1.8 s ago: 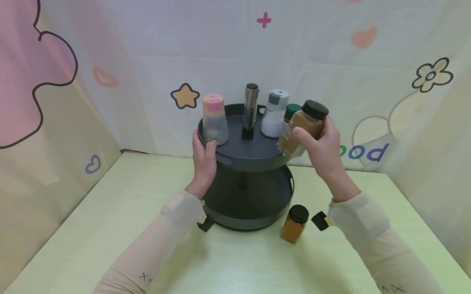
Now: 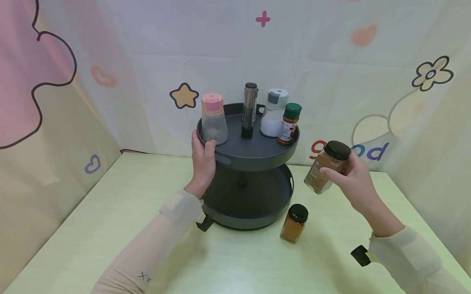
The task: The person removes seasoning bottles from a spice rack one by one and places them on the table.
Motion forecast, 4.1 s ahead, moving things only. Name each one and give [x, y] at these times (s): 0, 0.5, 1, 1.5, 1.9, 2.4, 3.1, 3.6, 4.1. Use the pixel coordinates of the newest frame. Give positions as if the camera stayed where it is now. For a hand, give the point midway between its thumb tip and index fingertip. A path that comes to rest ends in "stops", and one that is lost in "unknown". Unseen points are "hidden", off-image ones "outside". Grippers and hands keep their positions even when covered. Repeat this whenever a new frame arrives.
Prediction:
brown spice jar with black lid: [327, 167] [330, 176] [332, 186] [332, 196] [332, 203] [329, 211] [325, 215] [321, 220] [318, 222]
right hand: [319, 161] [323, 170] [322, 179] [323, 190] [322, 196] [320, 202] [317, 208] [313, 213] [312, 216]

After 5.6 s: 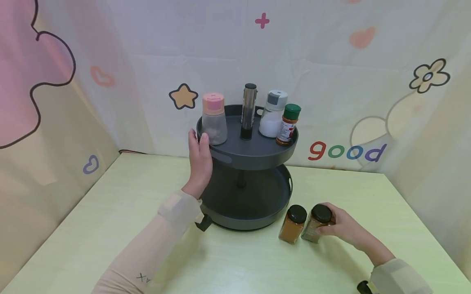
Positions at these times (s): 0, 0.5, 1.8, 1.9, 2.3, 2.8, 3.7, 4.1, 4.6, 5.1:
clear bottle with pink cap: [214, 120] [214, 120] [215, 123] [216, 123] [217, 125] [220, 127] [222, 128] [222, 128] [227, 132] [233, 133]
left hand: [202, 131] [195, 125] [205, 131] [206, 132] [209, 136] [211, 140] [196, 127] [201, 127] [204, 131] [208, 134]

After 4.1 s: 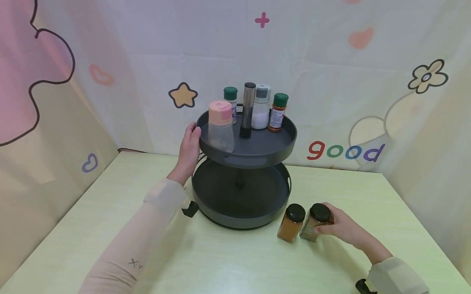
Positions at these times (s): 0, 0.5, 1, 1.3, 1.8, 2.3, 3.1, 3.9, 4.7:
clear bottle with pink cap: [221, 127] [226, 131] [232, 132] [234, 132] [234, 131] [234, 131] [242, 133] stops
left hand: [200, 126] [203, 130] [207, 133] [208, 134] [199, 126] [203, 124] [205, 130] stops
right hand: [309, 216] [310, 215] [310, 216] [310, 216] [310, 216] [310, 216] [310, 216] [313, 201] [307, 174]

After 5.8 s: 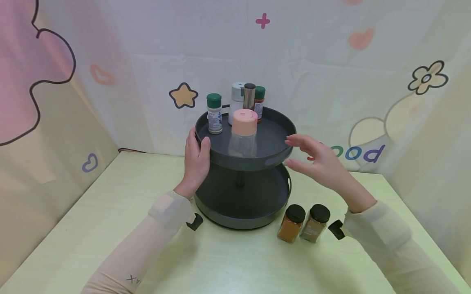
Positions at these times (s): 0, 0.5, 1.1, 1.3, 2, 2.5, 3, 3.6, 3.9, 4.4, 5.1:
clear bottle with pink cap: [244, 134] [244, 134] [244, 134] [244, 134] [244, 134] [243, 134] [243, 134] [243, 135] [245, 134] [248, 131] [253, 127]
right hand: [284, 149] [272, 145] [263, 142] [259, 140] [249, 136] [244, 135] [242, 137] [242, 136] [243, 135] [247, 131] [253, 123]

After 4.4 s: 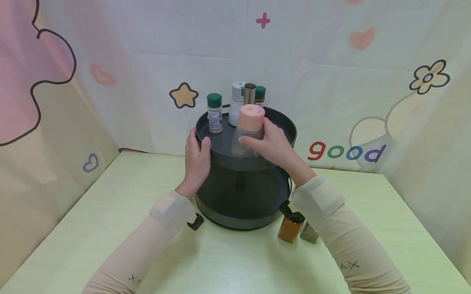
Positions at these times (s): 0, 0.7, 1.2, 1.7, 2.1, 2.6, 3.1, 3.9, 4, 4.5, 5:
clear bottle with pink cap: [249, 131] [253, 127] [256, 124] [261, 122] [266, 123] [279, 126] [290, 135] [308, 153] [309, 155] [320, 164] [330, 172]
right hand: [247, 131] [253, 123] [255, 120] [260, 117] [265, 117] [276, 120] [286, 127] [303, 146] [305, 148] [314, 156] [324, 166]

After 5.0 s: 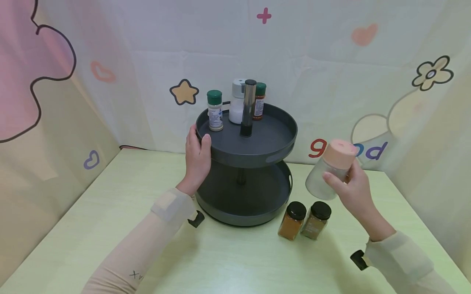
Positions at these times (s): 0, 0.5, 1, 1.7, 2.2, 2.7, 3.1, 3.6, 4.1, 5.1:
clear bottle with pink cap: [331, 170] [340, 177] [349, 182] [356, 189] [355, 196] [351, 203] [349, 207] [345, 214] [344, 218] [343, 220]
right hand: [325, 163] [333, 171] [341, 177] [349, 183] [349, 190] [345, 196] [341, 200] [339, 206] [337, 209] [336, 210]

